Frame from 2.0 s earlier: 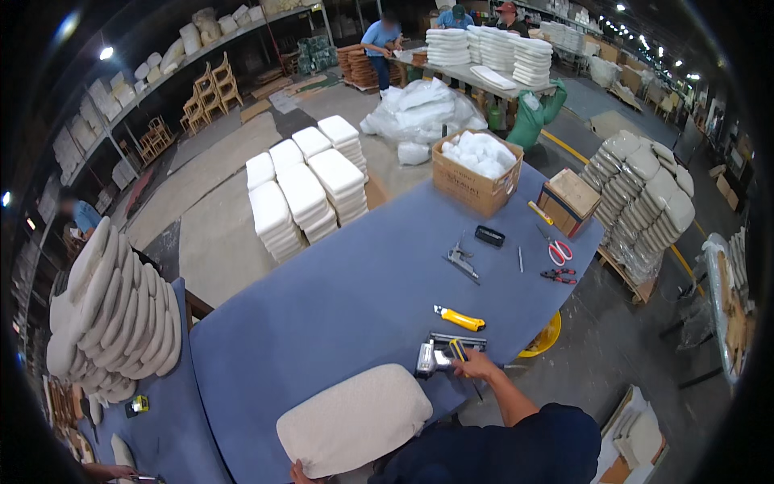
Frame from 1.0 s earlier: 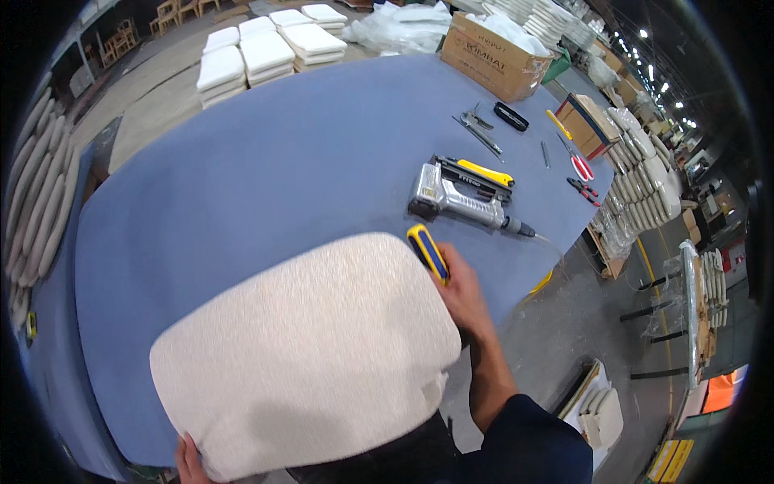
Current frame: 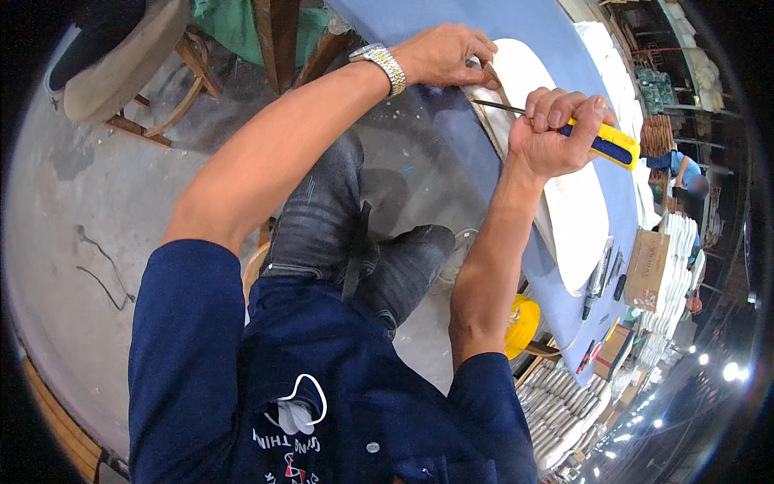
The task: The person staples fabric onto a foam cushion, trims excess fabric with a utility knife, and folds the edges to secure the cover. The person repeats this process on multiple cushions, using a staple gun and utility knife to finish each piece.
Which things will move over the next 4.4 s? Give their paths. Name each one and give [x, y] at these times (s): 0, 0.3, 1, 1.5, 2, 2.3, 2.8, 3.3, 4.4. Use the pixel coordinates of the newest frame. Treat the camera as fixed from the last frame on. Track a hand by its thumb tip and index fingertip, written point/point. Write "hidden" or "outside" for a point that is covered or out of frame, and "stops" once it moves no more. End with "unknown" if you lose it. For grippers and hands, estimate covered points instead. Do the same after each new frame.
beige fabric-covered cushion: [559, 188] [555, 185] [562, 171] [559, 173] [561, 175] [546, 180] [548, 173] [546, 183] [518, 166]
yellow and blue screwdriver: [580, 136] [585, 143] [582, 82] [582, 88] [585, 72] [582, 105] [577, 56] [561, 48] [615, 289]
left hand: [488, 82]/[489, 71] [487, 78]/[486, 66] [463, 92]/[476, 65] [467, 87]/[480, 63] [464, 85]/[468, 64] [457, 86]/[468, 63] [453, 84]/[462, 58] [448, 77]/[444, 70] [416, 105]/[425, 59]
right hand: [595, 97]/[583, 114] [597, 111]/[586, 119] [587, 52]/[570, 63] [571, 49]/[563, 64] [573, 38]/[561, 46] [559, 58]/[549, 76] [548, 16]/[538, 36] [527, 11]/[524, 30] [587, 208]/[587, 196]

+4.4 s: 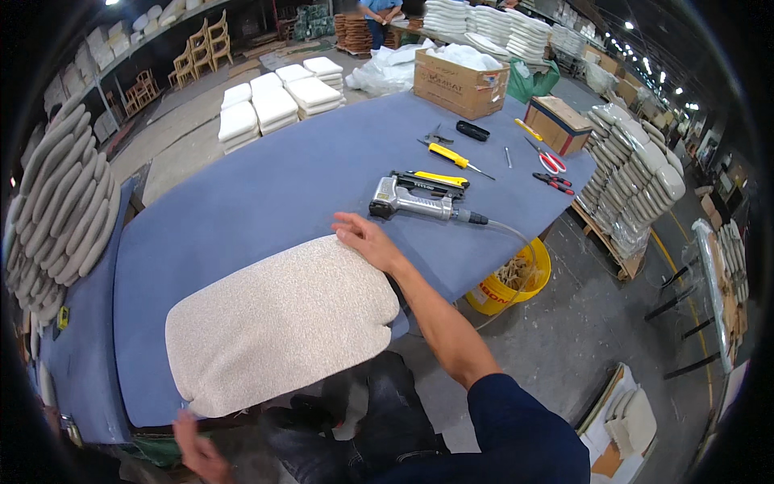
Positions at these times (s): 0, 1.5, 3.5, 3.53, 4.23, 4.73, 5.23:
beige fabric-covered cushion: [284, 324] [376, 329] outside outside outside stops
left hand: [211, 435]/[187, 413] [260, 240]/[266, 252] [620, 331]/[614, 327] [625, 337]/[619, 333] [645, 401]/[642, 400] [721, 342]/[711, 336] unknown
right hand: [337, 233]/[334, 218] [465, 390]/[491, 376] outside outside [575, 450]/[570, 449] [576, 372]/[565, 371] [535, 386]/[529, 383]

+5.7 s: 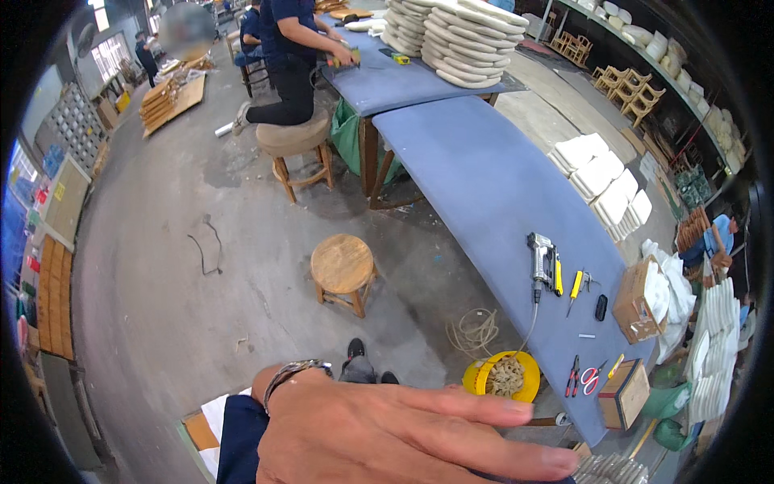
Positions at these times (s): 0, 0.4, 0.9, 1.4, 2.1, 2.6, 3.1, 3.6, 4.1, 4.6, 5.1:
beige fabric-covered cushion: hidden hidden [489, 9] [489, 9] [489, 9] [479, 7] [472, 0] [485, 13] [519, 105] [552, 156] [516, 127]
right hand: [442, 388]/[440, 389] [426, 371]/[425, 370] [474, 304]/[471, 305] [498, 254]/[494, 254] [539, 131]/[538, 136] [533, 30]/[526, 18] [533, 20]/[525, 10] [564, 37]/[570, 27] [521, 107]/[533, 103] [589, 163]/[591, 171] [570, 118]/[553, 117]

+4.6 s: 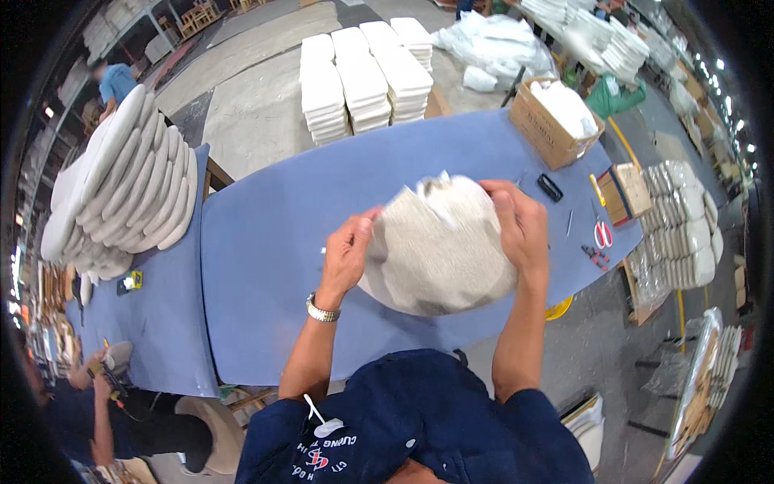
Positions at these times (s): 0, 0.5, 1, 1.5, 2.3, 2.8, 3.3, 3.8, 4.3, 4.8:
beige fabric-covered cushion: [435, 248] [331, 257] [291, 294] [362, 300] [391, 291] [397, 294] [387, 288] [367, 282] [373, 291] [358, 261]
left hand: [377, 219]/[376, 203] [280, 219]/[273, 214] [269, 336]/[248, 298] [356, 222]/[314, 209] [395, 225]/[377, 201] [401, 244]/[388, 216] [394, 295]/[372, 261] [364, 294]/[352, 264] [381, 222]/[357, 198] [356, 212]/[352, 208]
right hand: [488, 188]/[483, 177] [400, 177]/[353, 184] [322, 174]/[302, 196] [381, 187]/[365, 189] [388, 193]/[389, 186] [411, 198]/[406, 201] [406, 208]/[402, 209] [358, 204]/[359, 181] [381, 192]/[379, 195] [382, 185]/[378, 191]

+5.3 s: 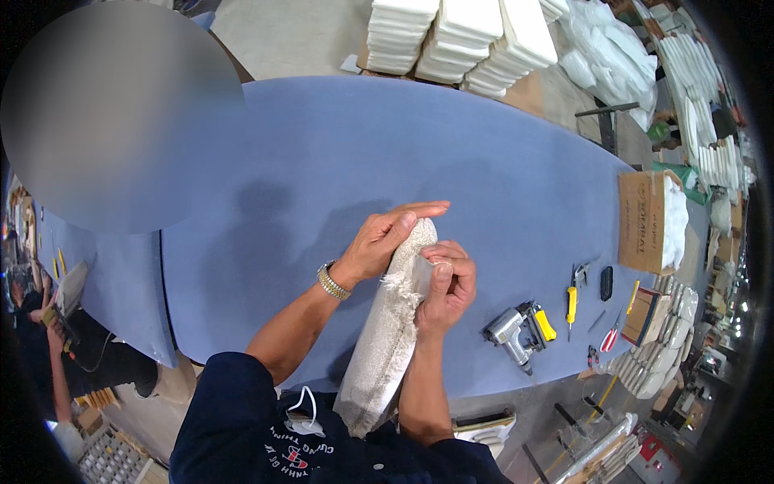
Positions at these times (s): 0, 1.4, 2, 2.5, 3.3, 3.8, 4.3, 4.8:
beige fabric-covered cushion: [387, 327] [411, 332] [400, 328] [402, 328] [391, 312] [406, 324] [403, 322] [402, 330]
silver pneumatic staple gun: [515, 334] [515, 334] [518, 329] [495, 330] [482, 298] [495, 294] [489, 292] [471, 270]
left hand: [414, 214]/[440, 213] [449, 272]/[459, 231] [453, 290]/[464, 229] [453, 290]/[467, 226] [442, 264]/[466, 216] [487, 213]/[479, 250] [488, 209]/[475, 252] [479, 199]/[474, 239]
right hand: [443, 265]/[433, 266] [481, 330]/[491, 317] [506, 346]/[529, 316] [492, 340]/[491, 284] [489, 324]/[476, 255] [496, 318]/[488, 255] [487, 321]/[482, 249] [487, 307]/[473, 237]

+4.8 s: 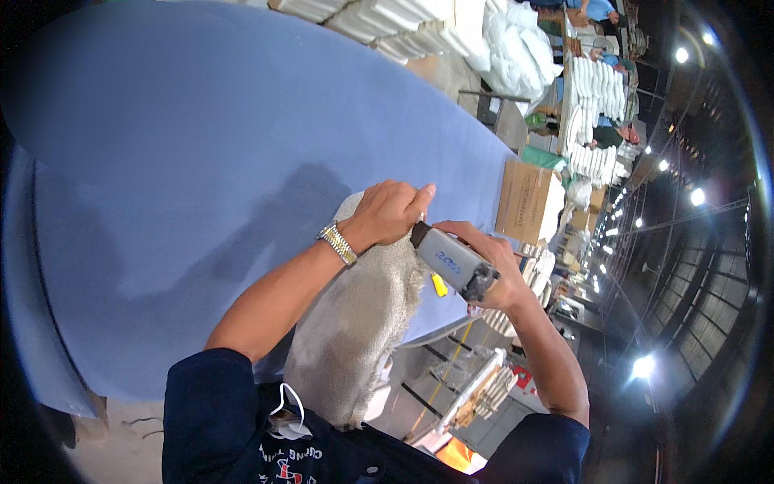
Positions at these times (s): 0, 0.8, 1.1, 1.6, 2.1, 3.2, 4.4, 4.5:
beige fabric-covered cushion: [354, 312] [329, 325] [497, 442] [420, 467] [398, 463] outside [425, 467] [434, 474]
silver pneumatic staple gun: [455, 263] [390, 306] [467, 449] stops
left hand: [436, 191]/[414, 221] [397, 221]/[351, 199] [466, 454]/[503, 464] [407, 468]/outside [399, 482]/outside outside outside outside
right hand: [451, 287]/[441, 229] [373, 297]/[383, 282] [513, 324]/[519, 302] [500, 469]/[481, 453] outside/[434, 423] outside outside outside

